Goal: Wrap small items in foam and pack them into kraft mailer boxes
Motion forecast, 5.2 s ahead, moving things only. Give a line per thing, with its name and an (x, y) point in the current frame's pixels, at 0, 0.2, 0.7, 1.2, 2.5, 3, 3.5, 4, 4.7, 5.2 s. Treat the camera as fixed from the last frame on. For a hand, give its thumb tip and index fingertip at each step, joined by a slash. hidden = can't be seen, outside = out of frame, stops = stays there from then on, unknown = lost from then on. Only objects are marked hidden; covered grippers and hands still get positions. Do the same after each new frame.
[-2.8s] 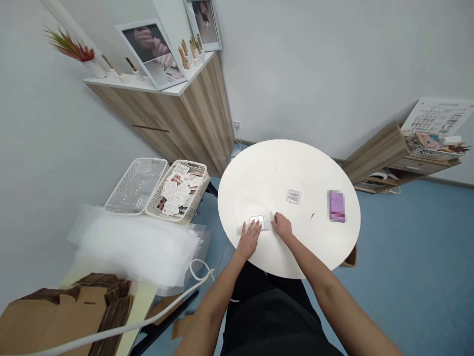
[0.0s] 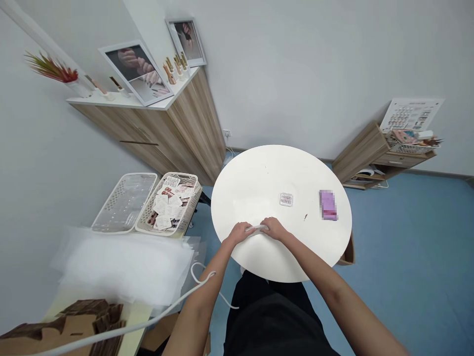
white foam sheet: (256, 227) (255, 225) (258, 221) (252, 214) (255, 213) (254, 210) (256, 214) (258, 207) (254, 206) (256, 198)
left hand: (255, 228)/(254, 231) (250, 222)/(250, 221) (256, 237)/(261, 223) (258, 240)/(261, 226) (258, 228)/(260, 223) (256, 234)/(262, 224) (254, 231)/(260, 221) (253, 206)/(257, 199) (249, 216)/(253, 209) (249, 220)/(244, 205)
right hand: (261, 229)/(260, 228) (260, 221)/(261, 218) (270, 222)/(278, 216) (267, 227)/(264, 224) (265, 242)/(256, 223) (262, 219)/(252, 213) (266, 220)/(257, 210) (266, 218)/(261, 203) (263, 214)/(254, 209) (258, 206)/(256, 200)

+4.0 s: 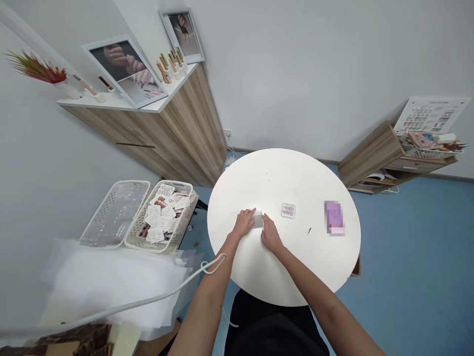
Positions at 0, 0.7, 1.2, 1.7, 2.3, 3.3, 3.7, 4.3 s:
white foam sheet: (258, 220) (253, 218) (256, 210) stops
white foam sheet: hidden hidden hidden (118, 286) (110, 291) (153, 286) (244, 251) (258, 251)
left hand: (253, 219)/(257, 210) (248, 230)/(252, 222) (248, 234)/(243, 217) (172, 307)/(159, 300) (171, 321)/(153, 300) (196, 285)/(202, 265) (259, 258)/(261, 241) (274, 261)/(271, 242)
right hand: (266, 232)/(262, 215) (263, 227)/(254, 221) (258, 218)/(256, 212) (196, 264)/(191, 258) (184, 302)/(155, 298) (226, 249)/(218, 249) (310, 240)/(300, 234) (312, 243)/(302, 235)

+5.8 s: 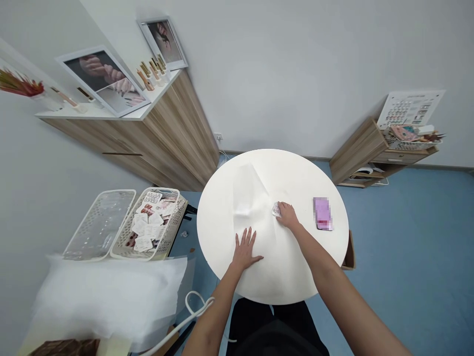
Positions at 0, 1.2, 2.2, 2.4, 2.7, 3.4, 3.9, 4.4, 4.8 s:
small clear plastic case: (276, 210) (259, 257) hidden hidden hidden hidden hidden hidden hidden
white foam sheet: (261, 229) (255, 230) (254, 221) (254, 220) (253, 222) (262, 225) (263, 233) (261, 233) (258, 226)
left hand: (262, 255)/(256, 231) (251, 283)/(254, 283) (251, 267)/(258, 251) (251, 264)/(258, 248) (256, 266)/(259, 259) (256, 252)/(254, 240) (263, 275)/(265, 255) (262, 264)/(261, 258) (256, 245)/(256, 240)
right hand: (279, 217)/(277, 202) (268, 295)/(265, 271) (264, 266)/(260, 253) (265, 264)/(257, 252) (269, 260)/(265, 259) (268, 251)/(266, 241) (269, 271)/(265, 255) (271, 260)/(268, 257) (267, 245)/(266, 238)

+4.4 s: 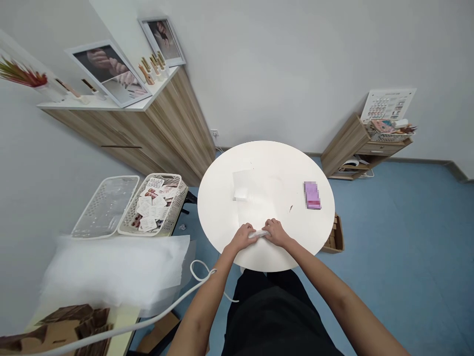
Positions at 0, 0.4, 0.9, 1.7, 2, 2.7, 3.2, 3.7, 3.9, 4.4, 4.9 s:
white foam sheet: (256, 212) (254, 206) (254, 205) (260, 217) (260, 214) (257, 215) (253, 216) (256, 217) (258, 217) (256, 218) (250, 220)
left hand: (258, 237)/(257, 234) (252, 222)/(252, 219) (256, 235)/(261, 221) (258, 238)/(262, 232) (253, 224)/(257, 217) (259, 243)/(264, 225) (256, 243)/(263, 228) (256, 250)/(264, 234) (257, 250)/(264, 234) (259, 250)/(265, 234) (241, 241)/(237, 233)
right hand: (266, 235)/(263, 233) (262, 223)/(261, 217) (269, 225)/(274, 213) (269, 232)/(265, 231) (265, 221)/(262, 218) (275, 227)/(278, 226) (263, 230)/(266, 221) (276, 224)/(277, 218) (277, 221)/(277, 220) (271, 229)/(271, 229) (263, 247)/(258, 235)

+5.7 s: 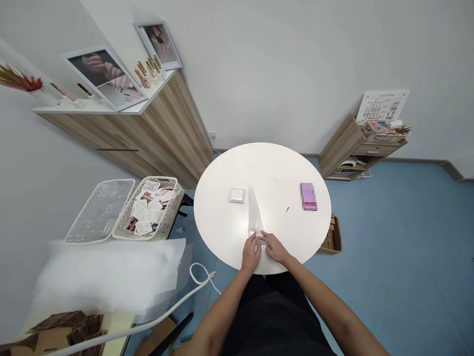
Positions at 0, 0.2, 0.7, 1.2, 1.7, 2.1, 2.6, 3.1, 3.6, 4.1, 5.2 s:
white foam sheet: (255, 220) (255, 220) (261, 218) (260, 209) (258, 209) (258, 208) (256, 200) (257, 198) (260, 202) stops
left hand: (258, 243)/(261, 237) (258, 247)/(263, 237) (254, 242)/(261, 232) (256, 220)/(258, 218) (256, 211)/(258, 210) (253, 223)/(256, 214) (252, 206)/(250, 198) (261, 216)/(261, 203) (201, 268)/(200, 260) outside outside
right hand: (270, 248)/(258, 238) (266, 235)/(255, 226) (268, 232)/(258, 222) (268, 225)/(261, 216) (264, 226)/(259, 215) (262, 224)/(258, 214) (259, 200)/(259, 198) (263, 197)/(262, 196) (223, 219)/(220, 218) (115, 346)/(109, 346) outside

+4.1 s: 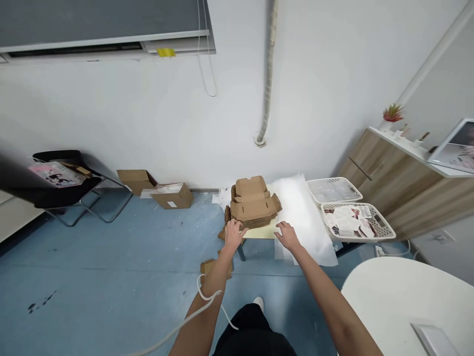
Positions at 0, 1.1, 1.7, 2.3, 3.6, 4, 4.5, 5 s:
kraft mailer box blank: (253, 201) (255, 192) (380, 276) outside (377, 350) (377, 353) stops
left hand: (246, 227)/(242, 228) (249, 202)/(252, 204) (363, 299)/(379, 304) outside outside outside outside outside
right hand: (276, 232)/(275, 228) (270, 199)/(266, 203) (417, 326)/(403, 326) outside outside outside outside outside

